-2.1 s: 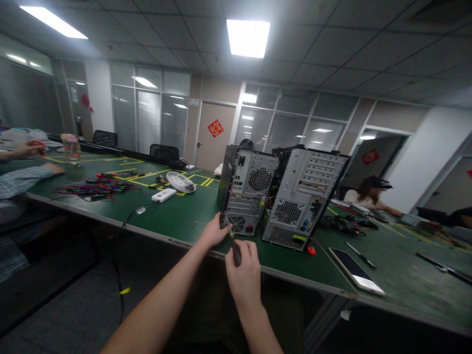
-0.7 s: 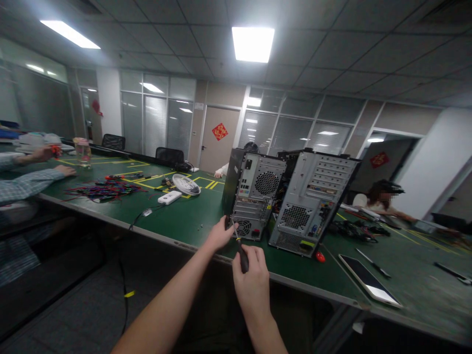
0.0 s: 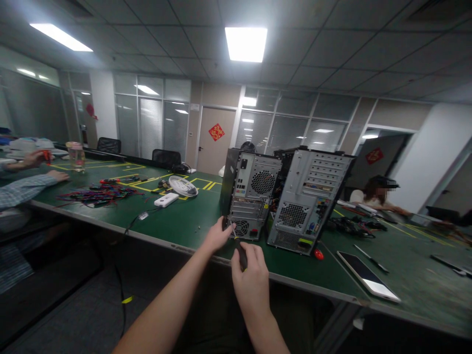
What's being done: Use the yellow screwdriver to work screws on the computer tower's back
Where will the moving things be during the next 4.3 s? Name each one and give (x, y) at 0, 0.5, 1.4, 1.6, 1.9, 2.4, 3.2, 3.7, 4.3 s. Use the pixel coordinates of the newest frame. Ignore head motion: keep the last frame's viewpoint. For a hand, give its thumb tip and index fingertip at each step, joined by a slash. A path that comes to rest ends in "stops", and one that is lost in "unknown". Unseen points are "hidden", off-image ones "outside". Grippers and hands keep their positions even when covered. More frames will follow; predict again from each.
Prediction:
right hand: (239, 251)/(237, 243) (238, 249)/(233, 247) (239, 257)/(234, 248) (238, 254)/(235, 245) (241, 258)/(236, 249) (236, 258)/(233, 250) (236, 258)/(234, 250) (239, 261)/(237, 253) (251, 266)/(248, 255)

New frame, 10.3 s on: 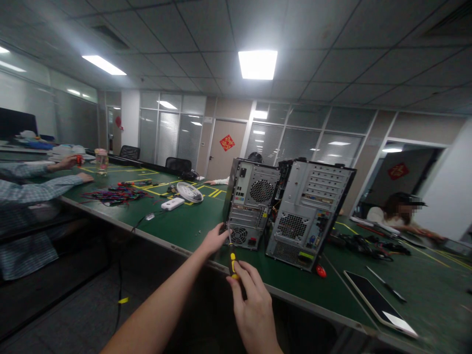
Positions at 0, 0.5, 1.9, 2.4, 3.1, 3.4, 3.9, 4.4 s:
yellow and black screwdriver: (233, 261) (235, 260) (234, 262) (235, 262) (234, 261) (234, 260) (234, 261) (240, 247)
right hand: (235, 277)/(231, 263) (238, 276)/(233, 261) (233, 276)/(232, 263) (235, 276)/(232, 262) (234, 276)/(231, 262) (234, 276)/(229, 261) (230, 271)/(231, 260) (244, 259)/(236, 249)

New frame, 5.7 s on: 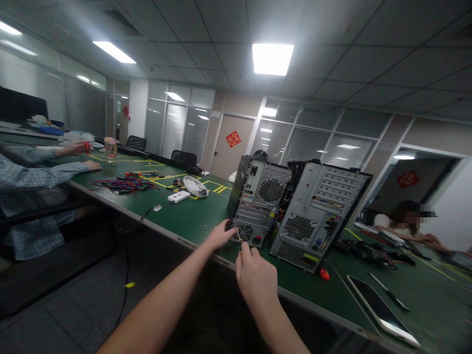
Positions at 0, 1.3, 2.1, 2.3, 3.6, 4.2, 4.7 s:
yellow and black screwdriver: (243, 246) (243, 244) (241, 244) (241, 245) (237, 244) (237, 247) (229, 240)
right hand: (243, 254)/(243, 248) (244, 254)/(241, 246) (241, 250)/(242, 245) (241, 249)/(242, 244) (236, 250)/(237, 249) (237, 250)/(239, 248) (229, 242)/(232, 239)

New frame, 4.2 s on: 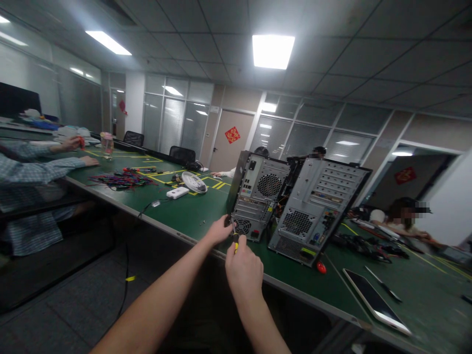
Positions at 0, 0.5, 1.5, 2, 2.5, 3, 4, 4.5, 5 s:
yellow and black screwdriver: (236, 242) (228, 235) (273, 263) (278, 266) (281, 267) (278, 265) (275, 264) (276, 264) (268, 264)
left hand: (235, 223)/(231, 216) (227, 221)/(225, 215) (200, 223)/(201, 225) (210, 222)/(209, 225) (254, 225)/(253, 231) (246, 222)/(253, 230) (249, 222)/(255, 232) (249, 221)/(254, 232) (252, 224)/(255, 234)
right hand: (236, 245)/(238, 243) (229, 236)/(231, 233) (273, 261)/(270, 263) (277, 261)/(274, 265) (280, 262)/(278, 266) (276, 262)/(274, 261) (274, 263)/(270, 256) (275, 263)/(272, 257) (267, 264)/(267, 260)

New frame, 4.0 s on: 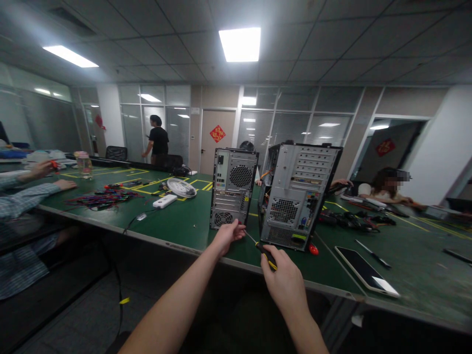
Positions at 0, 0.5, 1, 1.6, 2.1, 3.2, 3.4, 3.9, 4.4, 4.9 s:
yellow and black screwdriver: (267, 256) (268, 255) (261, 257) (261, 256) (262, 256) (258, 254) (252, 254) (253, 252) stops
left hand: (239, 218)/(246, 227) (239, 218)/(245, 228) (242, 219)/(247, 229) (242, 220)/(247, 229) (242, 218)/(246, 226) (249, 227)/(249, 231) stops
right hand: (266, 255)/(262, 248) (267, 254)/(264, 249) (259, 257)/(259, 253) (260, 257)/(259, 253) (260, 257)/(260, 253) (255, 253)/(255, 241) (250, 255)/(250, 242) (251, 254)/(252, 240) (250, 251)/(251, 239) (250, 250)/(251, 238)

